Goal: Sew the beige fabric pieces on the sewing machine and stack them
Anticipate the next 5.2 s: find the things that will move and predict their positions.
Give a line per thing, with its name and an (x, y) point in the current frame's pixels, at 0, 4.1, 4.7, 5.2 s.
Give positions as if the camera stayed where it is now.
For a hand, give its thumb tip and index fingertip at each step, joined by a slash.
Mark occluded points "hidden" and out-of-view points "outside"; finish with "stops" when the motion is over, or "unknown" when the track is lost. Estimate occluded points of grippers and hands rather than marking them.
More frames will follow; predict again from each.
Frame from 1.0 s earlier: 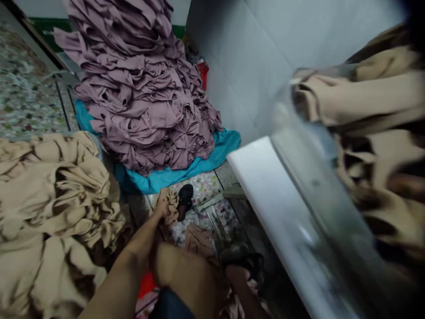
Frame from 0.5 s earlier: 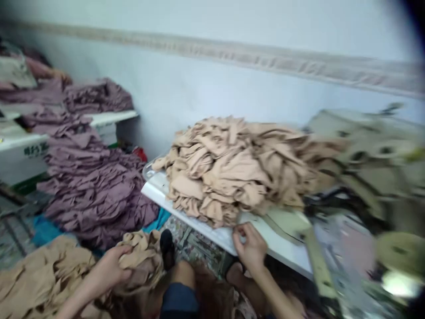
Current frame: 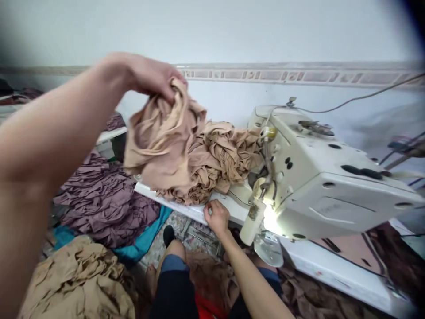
bunch of beige fabric pieces: (165, 137) (212, 136) (209, 137) hidden
left hand: (184, 152)/(186, 142) (204, 134)/(197, 136) (193, 139)/(189, 130) (244, 147)/(241, 154)
right hand: (209, 205)/(209, 209) (224, 158)/(246, 156) (204, 177)/(217, 160) unknown

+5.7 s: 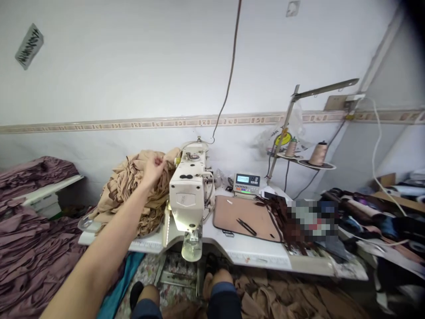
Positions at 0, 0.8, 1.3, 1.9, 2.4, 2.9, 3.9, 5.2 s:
beige fabric piece: hidden outside (180, 313) (172, 314) (180, 293) (189, 270) (190, 265) (186, 314)
left hand: (168, 160)/(163, 161) outside (159, 300)/(164, 280) (181, 302)/(177, 309) (177, 275)/(184, 280) (185, 249)/(181, 254) unknown
right hand: (214, 298)/(211, 291) outside (190, 310)/outside (175, 307)/(181, 315) (191, 276)/(189, 287) (199, 250)/(204, 264) (210, 250)/(210, 256) (196, 291)/(198, 306)

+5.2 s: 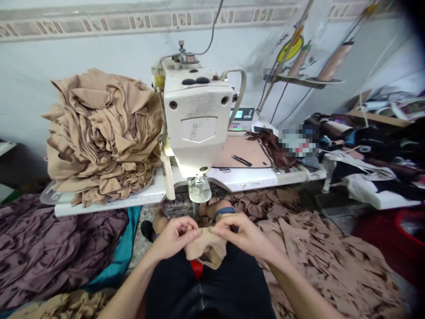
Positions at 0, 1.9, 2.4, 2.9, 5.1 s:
beige fabric piece: (207, 247) (201, 215) (213, 213) hidden hidden
left hand: (200, 232)/(198, 233) (178, 205)/(179, 204) (130, 157)/(131, 158) (71, 158)/(70, 147) (199, 235)/(192, 245)
right hand: (213, 229)/(216, 238) (226, 207)/(232, 222) (232, 218)/(238, 229) (248, 219)/(249, 217) (215, 247)/(215, 245)

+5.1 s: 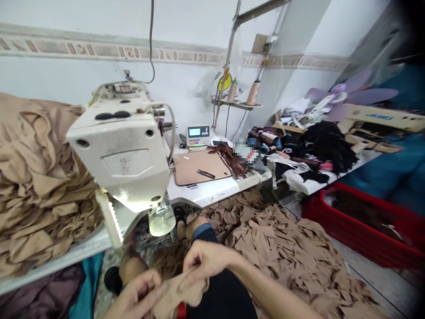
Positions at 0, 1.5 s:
beige fabric piece: (179, 294) (168, 256)
left hand: (166, 278)/(160, 294) (151, 234)/(151, 244)
right hand: (184, 290)/(187, 283) (178, 222)/(181, 231)

